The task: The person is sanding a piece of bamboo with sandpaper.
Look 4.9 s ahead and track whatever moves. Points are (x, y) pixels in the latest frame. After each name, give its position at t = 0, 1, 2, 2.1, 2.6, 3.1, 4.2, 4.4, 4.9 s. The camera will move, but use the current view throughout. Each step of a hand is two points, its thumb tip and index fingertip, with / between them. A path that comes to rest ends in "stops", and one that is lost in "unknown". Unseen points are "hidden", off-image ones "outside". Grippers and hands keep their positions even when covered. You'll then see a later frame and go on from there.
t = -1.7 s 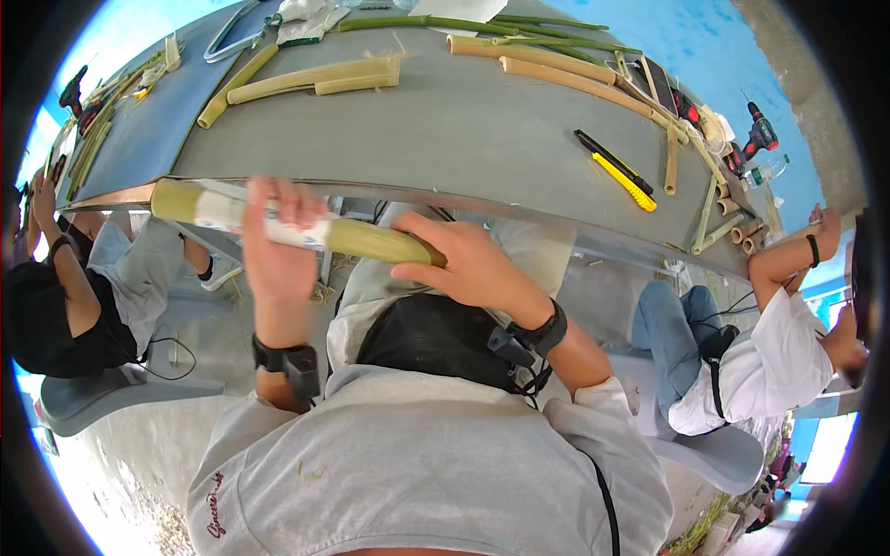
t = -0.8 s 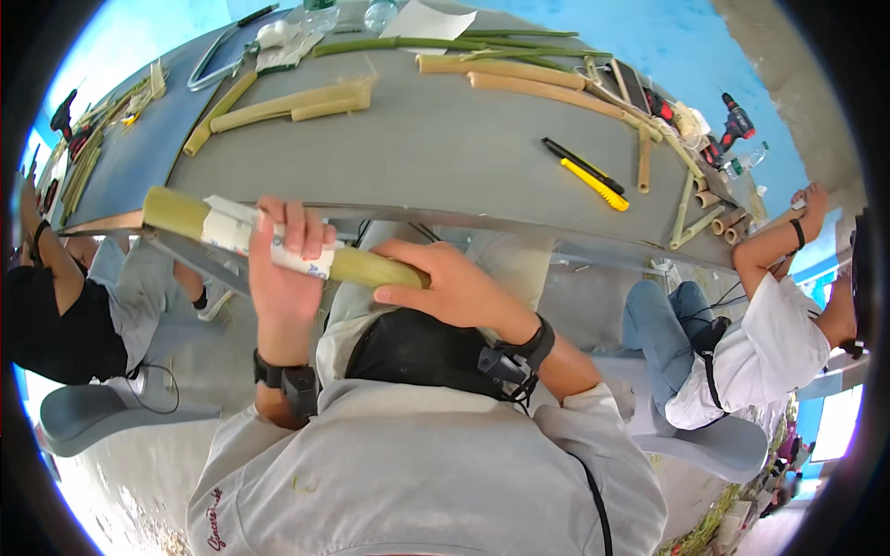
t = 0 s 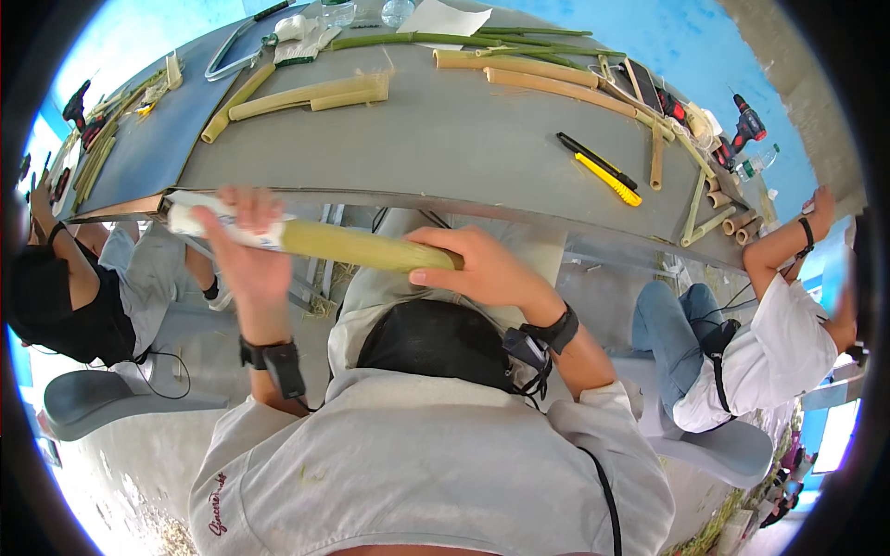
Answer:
thick yellow-green bamboo tube: (309, 238) (289, 239) (293, 253) (302, 260) (306, 248) (309, 246) (299, 245) (307, 247) (316, 248)
white-backed sandpaper sheet: (227, 222) (280, 235) (245, 239) (208, 244) (209, 236) (228, 233) (247, 233) (228, 232) (247, 233)
left hand: (197, 208)/(235, 205) (219, 245)/(271, 239) (196, 254)/(233, 245) (184, 253)/(219, 245) (189, 221)/(220, 232) (199, 221)/(232, 233) (215, 218)/(246, 234) (199, 218)/(234, 230) (220, 218)/(254, 231)
right hand: (407, 280)/(401, 251) (397, 297)/(396, 270) (394, 305)/(397, 276) (405, 305)/(408, 277) (409, 285)/(411, 254) (407, 286)/(402, 245) (400, 289)/(396, 255) (404, 288)/(401, 252) (409, 291)/(406, 258)

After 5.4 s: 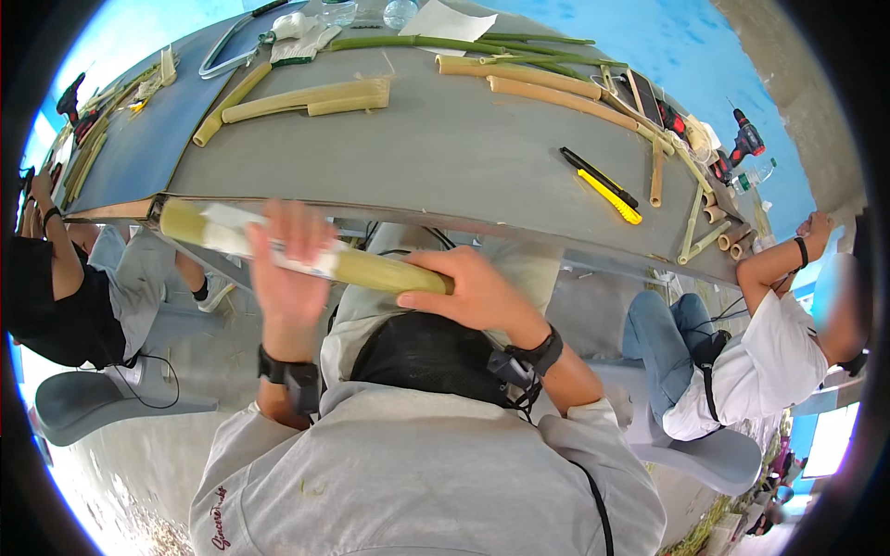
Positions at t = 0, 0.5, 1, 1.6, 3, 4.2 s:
thick yellow-green bamboo tube: (305, 256) (288, 250) (284, 255) (300, 259) (309, 252) (285, 244)
white-backed sandpaper sheet: (270, 242) (289, 247) (280, 251) (206, 244) (240, 238) (313, 249)
left hand: (236, 226)/(271, 242) (245, 244)/(275, 244) (244, 260)/(274, 250) (174, 242)/(215, 241) (211, 231)/(250, 230) (261, 236)/(301, 239)
right hand: (401, 306)/(401, 276) (392, 308)/(392, 274) (389, 312)/(386, 280) (408, 300)/(406, 263) (408, 297)/(403, 255) (391, 304)/(391, 265)

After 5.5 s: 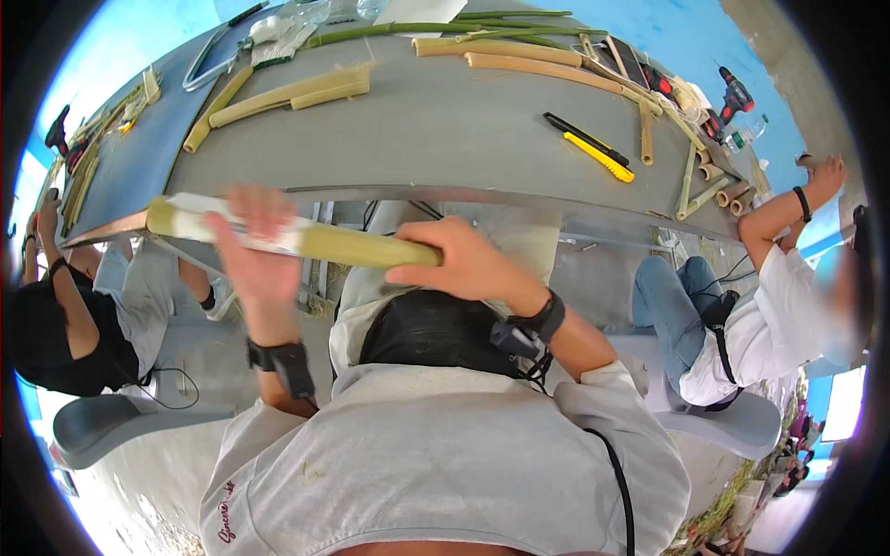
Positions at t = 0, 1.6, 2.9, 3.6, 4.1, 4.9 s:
thick yellow-green bamboo tube: (295, 238) (287, 248) (288, 245) (271, 236) (271, 243) (271, 236)
white-backed sandpaper sheet: (236, 225) (198, 243) (207, 236) (268, 234) (250, 237) (263, 231)
left hand: (198, 223)/(238, 222) (171, 237)/(211, 236) (171, 239)/(214, 235) (200, 228)/(239, 234) (198, 233)/(231, 241) (201, 234)/(240, 234)
right hand: (394, 279)/(400, 258) (389, 277)/(397, 250) (382, 275)/(391, 262) (369, 283)/(379, 261) (383, 279)/(385, 250) (383, 281)/(387, 249)

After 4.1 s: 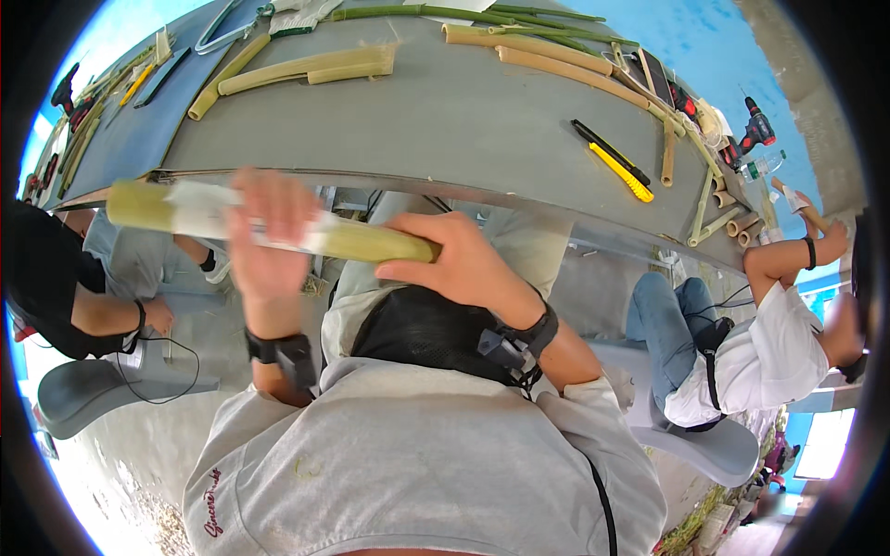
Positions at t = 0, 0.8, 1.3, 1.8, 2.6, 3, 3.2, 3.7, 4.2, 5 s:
thick yellow-green bamboo tube: (273, 227) (274, 218) (285, 226) (304, 226) (299, 223) (295, 225) (298, 228) (300, 233) (295, 236) (304, 243)
white-backed sandpaper sheet: (250, 218) (265, 213) (264, 216) (255, 212) (233, 210) (229, 212) (230, 215) (204, 218) (199, 223) (211, 225)
left hand: (195, 211)/(230, 221) (197, 211)/(240, 213) (204, 209)/(242, 214) (220, 203)/(253, 212) (192, 197)/(231, 211) (200, 194)/(238, 208) (192, 207)/(233, 212) (188, 204)/(224, 212) (172, 208)/(213, 217) (181, 219)/(229, 218)
right hand: (387, 274)/(392, 242) (388, 276)/(394, 242) (399, 278)/(406, 243) (408, 270)/(414, 241) (397, 267)/(406, 241) (396, 267)/(403, 246) (401, 267)/(407, 245) (402, 271)/(407, 246) (403, 275)/(404, 251) (400, 289)/(406, 263)

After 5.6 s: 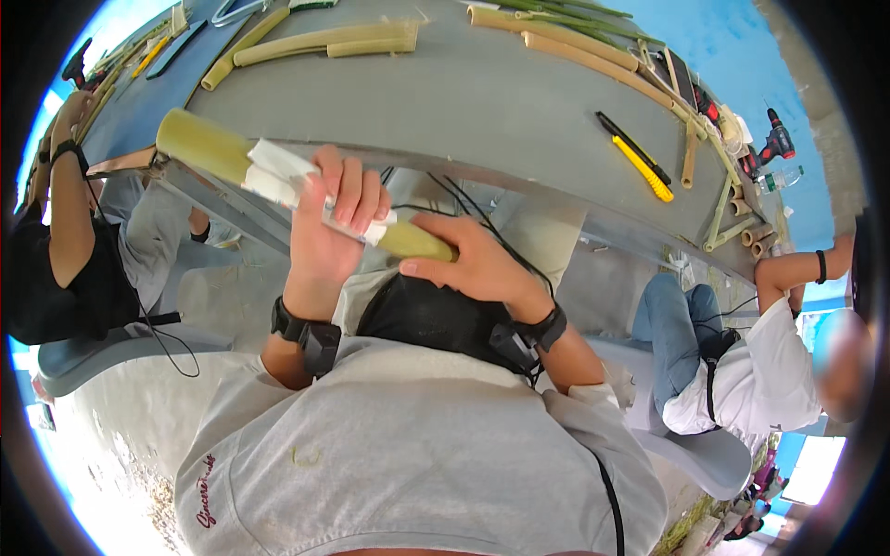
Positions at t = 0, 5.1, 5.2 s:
thick yellow-green bamboo tube: (306, 192) hidden (162, 194)
white-backed sandpaper sheet: (317, 193) hidden (79, 238)
right hand: (410, 268)/(414, 249) (760, 526)/(787, 503) (660, 333)/(678, 289)

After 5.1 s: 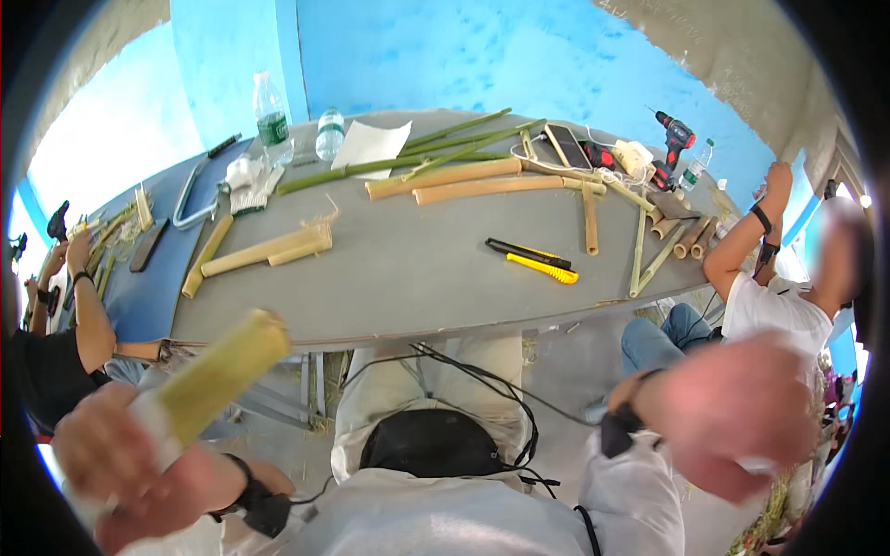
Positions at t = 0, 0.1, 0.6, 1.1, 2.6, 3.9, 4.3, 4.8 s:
thick yellow-green bamboo tube: hidden (202, 402) (262, 382) (275, 382) (264, 371) (254, 383) (280, 381) (286, 384)
white-backed sandpaper sheet: hidden (155, 423) (260, 381) (263, 379) (270, 370) (249, 380) (267, 377) (281, 384)
right hand: (748, 502)/(762, 473) (515, 420)/(507, 391) (371, 412)/(363, 382) (371, 415)/(371, 386) (559, 535)/(536, 471) (397, 412)/(373, 396) (367, 410)/(362, 382) (370, 406)/(366, 380)

